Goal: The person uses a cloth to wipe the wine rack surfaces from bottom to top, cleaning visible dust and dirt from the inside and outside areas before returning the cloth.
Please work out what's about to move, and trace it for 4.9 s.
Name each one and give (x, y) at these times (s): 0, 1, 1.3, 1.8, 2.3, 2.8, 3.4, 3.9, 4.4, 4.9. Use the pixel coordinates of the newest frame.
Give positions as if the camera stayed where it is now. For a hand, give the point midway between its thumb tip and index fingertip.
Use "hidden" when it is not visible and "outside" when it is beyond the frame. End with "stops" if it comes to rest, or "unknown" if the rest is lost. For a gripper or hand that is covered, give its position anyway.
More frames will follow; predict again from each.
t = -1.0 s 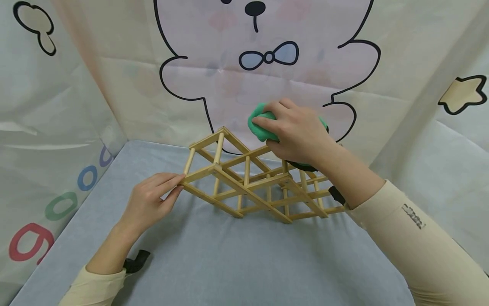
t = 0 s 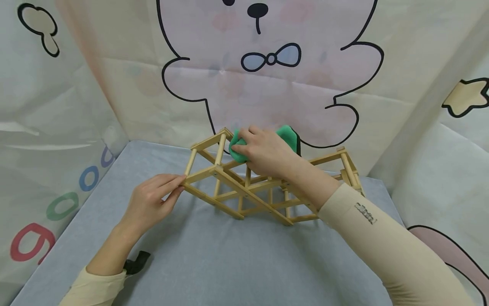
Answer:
green cleaning cloth: (244, 146) (251, 132) (277, 121) (335, 115) (384, 137) (400, 165) (403, 187) (400, 194) (403, 197) (404, 202)
left hand: (188, 184) (188, 185) (188, 184) (195, 173) (220, 162) (226, 167) (217, 153) (229, 157) (224, 149) (219, 133)
right hand: (243, 153) (251, 140) (277, 128) (334, 121) (385, 140) (402, 167) (406, 187) (402, 194) (405, 197) (408, 203)

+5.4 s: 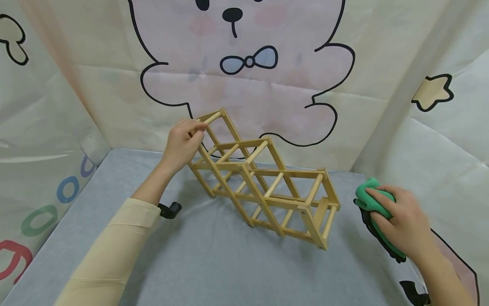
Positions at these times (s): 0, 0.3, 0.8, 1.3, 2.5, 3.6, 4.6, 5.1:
green cleaning cloth: (374, 200) (365, 205) (355, 209) (349, 217) (343, 210) (327, 184) (329, 229) (340, 225)
left hand: (206, 127) (205, 126) (208, 136) (241, 165) (254, 177) stops
right hand: (376, 202) (366, 206) (358, 212) (352, 220) (346, 212) (331, 187) (330, 237) (345, 232)

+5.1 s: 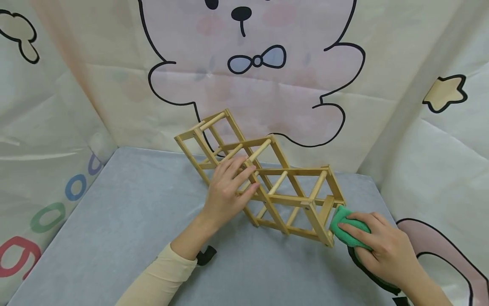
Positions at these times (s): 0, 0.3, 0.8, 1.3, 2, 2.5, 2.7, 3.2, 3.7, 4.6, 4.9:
wooden lattice wine rack: (260, 178) (260, 179) (261, 179) (261, 179) (261, 179) (262, 184) (263, 190) (267, 202) (258, 201) (250, 202) (249, 199)
green cleaning cloth: (350, 228) (356, 216) (366, 206) (369, 205) (371, 206) (374, 207) (374, 207) (375, 208) (375, 209) stops
left hand: (261, 177) (261, 176) (264, 153) (270, 150) (268, 152) (267, 156) (269, 154) (274, 158) (275, 157) (279, 165) (279, 164)
right hand: (355, 234) (361, 222) (370, 209) (374, 206) (375, 208) (378, 209) (379, 209) (379, 210) (379, 211) stops

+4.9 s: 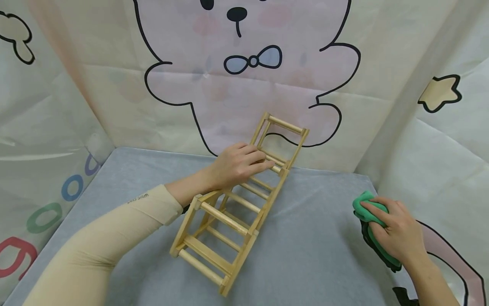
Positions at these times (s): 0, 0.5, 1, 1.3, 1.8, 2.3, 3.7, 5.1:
wooden lattice wine rack: (244, 199) (246, 199) (246, 199) (246, 199) (246, 199) (246, 199) (264, 190) (264, 191)
green cleaning cloth: (371, 212) (370, 213) (371, 214) (372, 214) (372, 216) (372, 217) (379, 220) (380, 223)
left hand: (274, 163) (274, 163) (267, 162) (265, 161) (274, 167) (274, 169) (277, 172) (229, 149)
right hand: (376, 213) (374, 214) (375, 216) (375, 216) (377, 217) (377, 218) (380, 220) (384, 224)

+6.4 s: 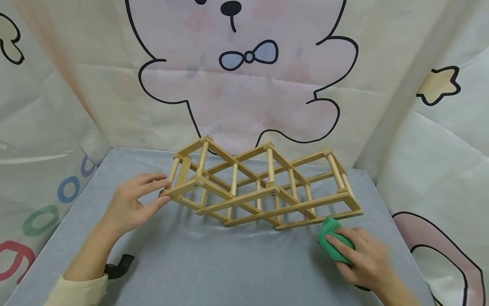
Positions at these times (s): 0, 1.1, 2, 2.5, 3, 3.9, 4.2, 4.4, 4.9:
green cleaning cloth: (336, 240) (289, 236) (273, 239) (268, 232) (245, 235) (221, 234) (212, 234) (211, 230) (237, 222)
right hand: (338, 247) (284, 243) (269, 246) (264, 239) (240, 240) (215, 241) (206, 242) (207, 236) (232, 226)

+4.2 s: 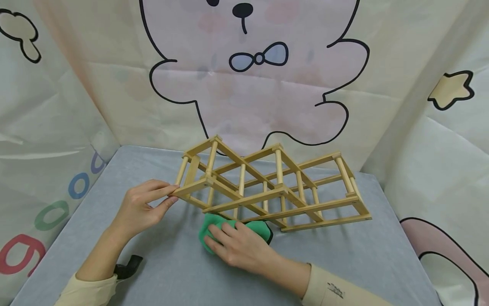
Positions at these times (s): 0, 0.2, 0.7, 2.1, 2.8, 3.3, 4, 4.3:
green cleaning cloth: (219, 234) (219, 230) (245, 222) (285, 226) (307, 223) (315, 231) (331, 237) (339, 234)
right hand: (213, 241) (214, 235) (240, 226) (282, 231) (304, 229) (312, 236) (327, 241) (337, 239)

